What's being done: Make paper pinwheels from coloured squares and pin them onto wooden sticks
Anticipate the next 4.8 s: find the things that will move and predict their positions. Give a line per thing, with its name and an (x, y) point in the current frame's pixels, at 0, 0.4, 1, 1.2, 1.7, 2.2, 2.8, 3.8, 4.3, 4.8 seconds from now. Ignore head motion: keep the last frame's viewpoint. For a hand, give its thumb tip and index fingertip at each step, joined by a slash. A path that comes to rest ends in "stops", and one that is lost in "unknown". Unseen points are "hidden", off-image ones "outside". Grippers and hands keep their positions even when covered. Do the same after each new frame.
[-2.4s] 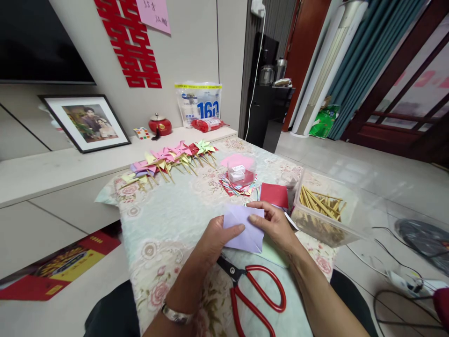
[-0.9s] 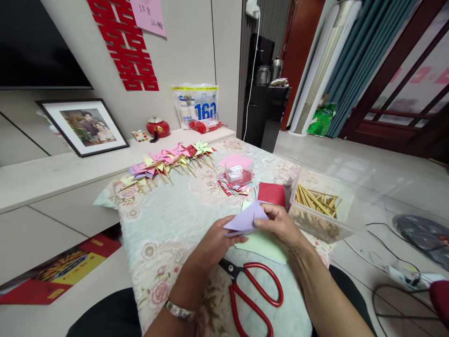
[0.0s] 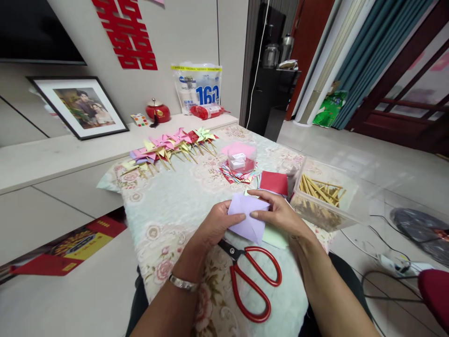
purple paper square: (248, 217) (247, 214) (240, 209) (241, 208) (241, 207) (239, 204) (240, 204) (241, 205) (249, 221) (250, 231)
left hand: (248, 216)/(249, 206) (248, 215)/(248, 204) (242, 208)/(240, 199) (243, 208)/(241, 199) (243, 210)/(242, 200) (243, 211)/(241, 200) (243, 211)/(243, 206) (244, 212)/(244, 207) (249, 225)/(249, 209) (252, 236)/(254, 219)
right hand: (252, 213)/(247, 193) (253, 214)/(250, 188) (252, 213)/(247, 198) (252, 215)/(246, 209) (251, 220)/(245, 222) (249, 215)/(250, 219) (247, 213)/(251, 216) (247, 214)/(252, 218) (258, 210)/(258, 182) (254, 234)/(243, 197)

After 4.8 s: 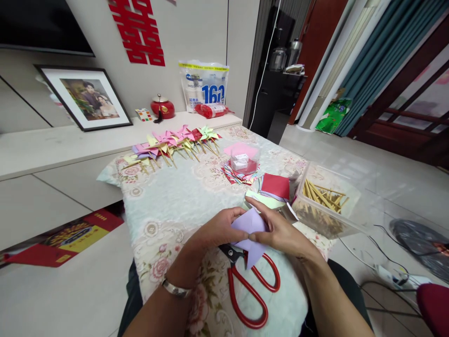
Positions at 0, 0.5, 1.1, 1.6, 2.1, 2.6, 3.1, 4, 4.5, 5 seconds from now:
purple paper square: (250, 233) (253, 213) (258, 206) (247, 210) stops
left hand: (253, 238)/(255, 222) (242, 204)/(248, 201) (263, 209)/(257, 201) (250, 209)/(246, 201) (247, 210)/(244, 203) (248, 211)/(244, 206) (249, 213)/(247, 205) (252, 216)/(250, 209) stops
right hand: (254, 237)/(245, 198) (256, 216)/(260, 184) (260, 207)/(268, 181) (261, 208)/(269, 181) (259, 217)/(250, 218) (255, 223)/(250, 227) (252, 220)/(255, 225) (255, 215)/(257, 224) stops

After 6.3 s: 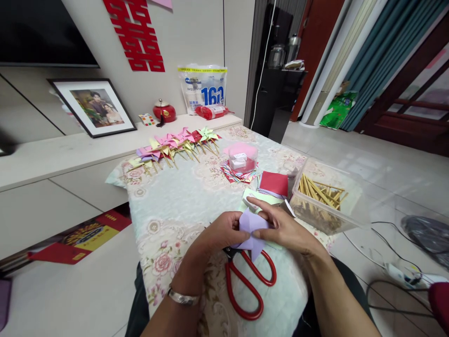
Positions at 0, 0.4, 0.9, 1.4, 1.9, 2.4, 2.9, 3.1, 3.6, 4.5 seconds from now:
purple paper square: (252, 232) (252, 232) (251, 232) (255, 211) (249, 208) (243, 211) (240, 209) (239, 209) (239, 212) (239, 214)
left hand: (252, 240)/(258, 230) (251, 241)/(257, 230) (252, 241)/(257, 230) (243, 204)/(246, 206) (254, 211)/(249, 203) (246, 210)/(245, 205) (242, 208)/(241, 200) (243, 208)/(241, 201) (244, 212)/(242, 206) (246, 215)/(245, 211)
right hand: (256, 234)/(247, 199) (253, 235)/(247, 196) (257, 235)/(245, 196) (256, 213)/(262, 181) (251, 208)/(261, 181) (254, 206)/(258, 183) (256, 214)/(249, 213) (256, 217)/(250, 220) (252, 221)/(250, 224) (253, 218)/(253, 225)

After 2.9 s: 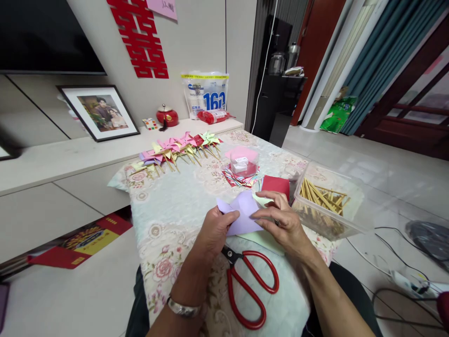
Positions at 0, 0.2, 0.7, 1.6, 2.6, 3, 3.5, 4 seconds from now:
purple paper square: (242, 213) (241, 214) (241, 216) (241, 219) (242, 219) (242, 219) (250, 236) (250, 237)
left hand: (244, 212)/(243, 205) (245, 213)/(243, 206) (246, 217)/(244, 210) (248, 220)/(247, 216) (249, 222)/(245, 219) (247, 222)/(246, 219) (255, 241)/(256, 234) (250, 244)/(252, 238)
right hand: (258, 219)/(251, 217) (258, 222)/(252, 225) (254, 226)/(252, 229) (255, 223)/(255, 230) (255, 223)/(255, 230) (252, 222)/(256, 228) (255, 235)/(252, 199) (262, 241)/(245, 205)

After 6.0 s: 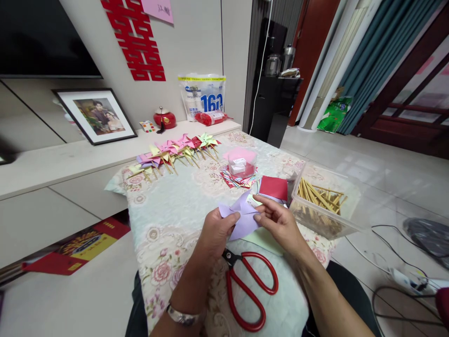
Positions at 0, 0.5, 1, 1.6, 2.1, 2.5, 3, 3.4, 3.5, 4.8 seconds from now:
right hand: (255, 216)/(252, 197) (255, 220)/(250, 201) (255, 221)/(248, 203) (256, 217)/(249, 203) (259, 224)/(245, 219) (258, 225)/(245, 219) (253, 229)/(245, 230) (249, 226)/(248, 229) (248, 226)/(249, 229) (252, 222)/(251, 227)

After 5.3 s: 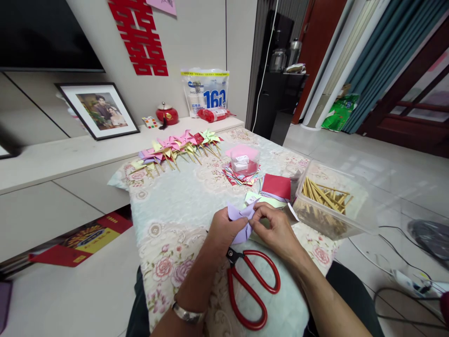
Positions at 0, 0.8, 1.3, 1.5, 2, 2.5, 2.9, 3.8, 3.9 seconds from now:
purple paper square: (242, 220) (243, 221) (243, 220) (242, 219) (243, 212) stops
left hand: (250, 219)/(248, 215) (251, 220)/(249, 218) (250, 219)/(249, 214) (248, 219)/(247, 212) (247, 213)/(243, 208) (242, 209)/(238, 205) (241, 207)/(239, 204) (244, 209)/(242, 205) (245, 209)/(242, 204)
right hand: (254, 221)/(255, 226) (253, 220)/(255, 227) (252, 220)/(255, 226) (253, 216)/(257, 222) (311, 197)/(305, 199) (289, 219)/(279, 220) (284, 216)/(278, 221) stops

